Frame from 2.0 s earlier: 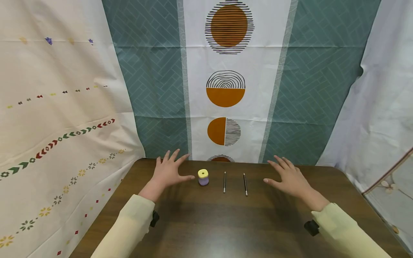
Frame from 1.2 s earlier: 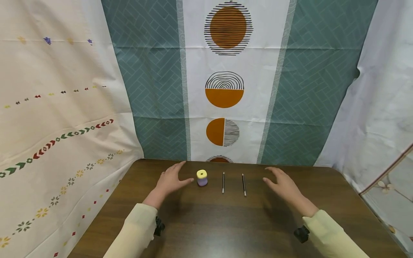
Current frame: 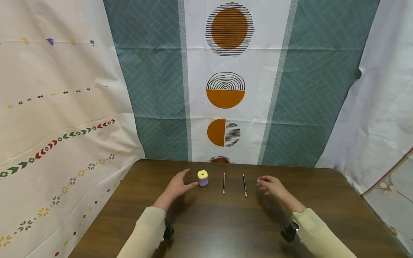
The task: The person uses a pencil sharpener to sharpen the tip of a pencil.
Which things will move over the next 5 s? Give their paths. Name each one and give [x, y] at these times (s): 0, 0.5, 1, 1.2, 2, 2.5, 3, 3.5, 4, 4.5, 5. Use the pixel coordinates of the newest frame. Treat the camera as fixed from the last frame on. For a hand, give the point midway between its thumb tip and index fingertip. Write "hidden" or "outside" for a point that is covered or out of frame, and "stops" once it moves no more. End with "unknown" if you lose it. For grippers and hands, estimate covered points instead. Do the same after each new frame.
left hand: [191, 177] [191, 176] [194, 179] [195, 179] [199, 177] [200, 178] [200, 178] [200, 178] [199, 178] stops
right hand: [258, 181] [251, 183] [247, 185] [246, 185] [245, 185] [243, 187] [241, 188] [243, 188] [245, 185] stops

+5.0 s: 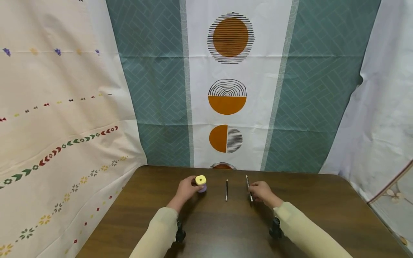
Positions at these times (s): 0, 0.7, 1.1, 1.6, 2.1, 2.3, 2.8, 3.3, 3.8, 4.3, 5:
purple pencil sharpener with yellow top: [201, 183] [196, 182] [196, 183] [199, 185] [200, 189] [201, 192] [205, 199] [210, 206] [214, 209] [219, 212] [222, 214]
black pencil: [249, 188] [254, 186] [256, 188] [261, 191] [264, 197] [264, 199] [262, 203] [261, 210] [254, 216] [250, 221] [252, 219]
left hand: [198, 183] [194, 183] [194, 184] [196, 186] [198, 191] [199, 192] [204, 199] [210, 207] [216, 212] [221, 214] [225, 216]
right hand: [247, 189] [251, 186] [254, 188] [259, 192] [262, 197] [262, 200] [259, 205] [257, 212] [251, 218] [246, 222] [247, 220]

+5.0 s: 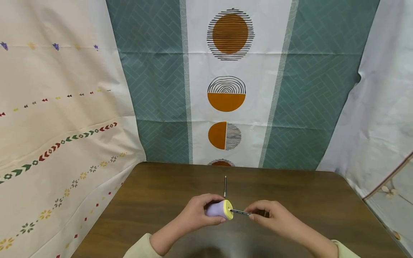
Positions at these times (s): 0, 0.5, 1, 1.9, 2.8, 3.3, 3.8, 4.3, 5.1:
purple pencil sharpener with yellow top: [220, 210] [220, 210] [222, 208] [223, 210] [227, 212] [225, 202] [223, 202] [225, 207] [229, 212]
black pencil: [250, 214] [246, 211] [247, 206] [247, 210] [250, 215] [249, 204] [247, 202] [248, 206] [251, 209]
left hand: [223, 212] [224, 212] [227, 207] [229, 211] [232, 214] [231, 204] [228, 202] [231, 207] [233, 207]
right hand: [245, 216] [241, 213] [238, 208] [236, 213] [242, 217] [241, 206] [238, 206] [238, 208] [244, 208]

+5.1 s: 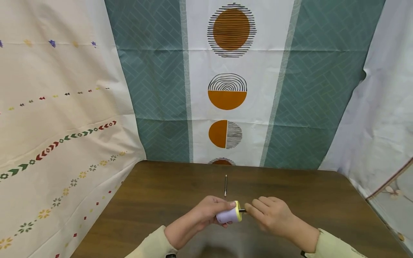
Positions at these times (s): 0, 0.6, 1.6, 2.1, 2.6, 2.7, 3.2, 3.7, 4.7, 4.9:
purple pencil sharpener with yellow top: [229, 213] [229, 213] [225, 214] [226, 209] [226, 207] [224, 205] [223, 207] [221, 207] [222, 205] [225, 213]
black pencil: [252, 210] [253, 213] [249, 215] [250, 209] [251, 207] [249, 202] [248, 205] [246, 205] [247, 202] [251, 211]
left hand: [234, 208] [235, 215] [232, 217] [233, 209] [233, 208] [230, 205] [231, 209] [228, 208] [229, 206] [231, 209]
right hand: [245, 209] [240, 219] [241, 220] [242, 210] [239, 210] [239, 205] [237, 210] [236, 211] [238, 207] [243, 210]

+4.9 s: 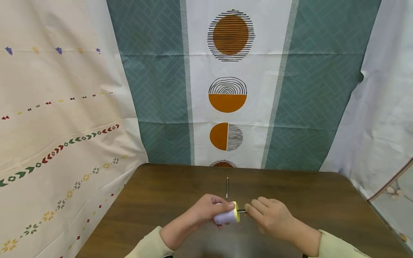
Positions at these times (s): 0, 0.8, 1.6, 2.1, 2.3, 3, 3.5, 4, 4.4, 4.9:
purple pencil sharpener with yellow top: [226, 214] [222, 204] [228, 215] [227, 213] [228, 215] [228, 215] [228, 212] [223, 209] [226, 211] [227, 208]
black pencil: [251, 211] [247, 201] [252, 216] [251, 212] [252, 213] [252, 210] [251, 210] [247, 207] [250, 211] [251, 208]

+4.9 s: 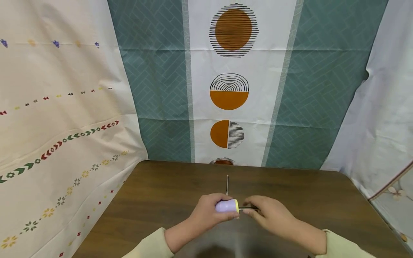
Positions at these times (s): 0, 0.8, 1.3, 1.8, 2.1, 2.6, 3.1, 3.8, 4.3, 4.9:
purple pencil sharpener with yellow top: [227, 208] [232, 218] [227, 217] [230, 215] [231, 217] [227, 221] [228, 218] [226, 219] [228, 212] [224, 209]
black pencil: [252, 208] [255, 219] [253, 216] [254, 212] [254, 218] [251, 218] [253, 216] [250, 215] [253, 212] [249, 206]
left hand: [235, 211] [238, 218] [234, 213] [238, 216] [237, 220] [234, 216] [236, 220] [232, 215] [237, 214] [231, 208]
right hand: [242, 212] [246, 224] [245, 213] [244, 217] [247, 221] [244, 217] [242, 223] [242, 216] [243, 215] [239, 207]

